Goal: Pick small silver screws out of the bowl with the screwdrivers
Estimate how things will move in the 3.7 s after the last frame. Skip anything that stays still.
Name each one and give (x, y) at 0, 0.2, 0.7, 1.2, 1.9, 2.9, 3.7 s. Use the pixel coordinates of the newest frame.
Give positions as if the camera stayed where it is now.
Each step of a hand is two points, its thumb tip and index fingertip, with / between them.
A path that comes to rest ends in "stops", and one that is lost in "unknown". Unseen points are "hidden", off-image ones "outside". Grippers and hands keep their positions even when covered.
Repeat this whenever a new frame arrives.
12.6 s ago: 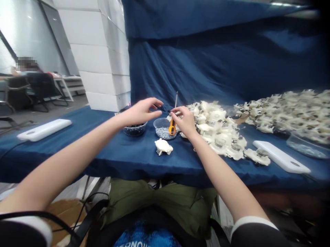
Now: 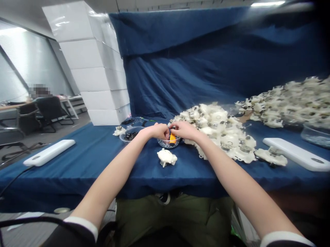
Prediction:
left hand: (167, 141)/(166, 141) (168, 135)/(168, 135) (171, 129)/(171, 125) (169, 131)/(171, 125) (170, 129)/(170, 123) (171, 130)/(170, 125) (170, 130)/(171, 126)

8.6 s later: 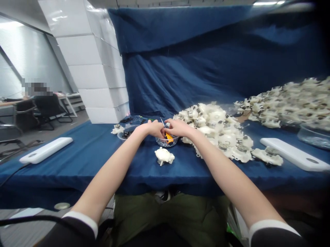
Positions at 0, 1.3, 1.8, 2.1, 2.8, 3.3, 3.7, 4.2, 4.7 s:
orange-handled screwdriver: (167, 134) (169, 130) (169, 130) (169, 130) (169, 132) (165, 115) (159, 119) (152, 109) (153, 109)
left hand: (163, 142)/(162, 138) (163, 123)/(164, 120) (163, 123)/(163, 121) (163, 124)/(164, 121) (164, 121)/(162, 125) (161, 120)/(162, 122) (164, 116)/(162, 123) (153, 104)/(152, 112) (155, 106)/(154, 113)
right hand: (165, 130)/(164, 123) (163, 122)/(166, 126) (164, 126)/(165, 125) (163, 124)/(165, 126) (166, 132)/(168, 126) (162, 119)/(166, 113) (159, 126)/(162, 116) (162, 117)/(162, 110) (163, 116)/(164, 107)

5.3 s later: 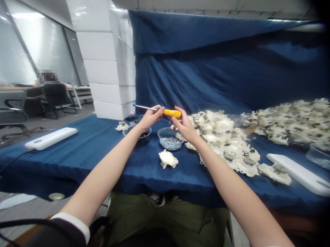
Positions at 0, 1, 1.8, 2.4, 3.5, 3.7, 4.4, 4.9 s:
left hand: (166, 108)/(163, 114) (169, 114)/(167, 115) (171, 117)/(167, 116) (169, 115)/(167, 117) stops
right hand: (172, 117)/(174, 107) (174, 116)/(176, 109) (174, 116)/(177, 110) (174, 118)/(176, 112) (172, 118)/(175, 113) (172, 118)/(175, 113) (171, 119)/(171, 113) (172, 120)/(172, 114)

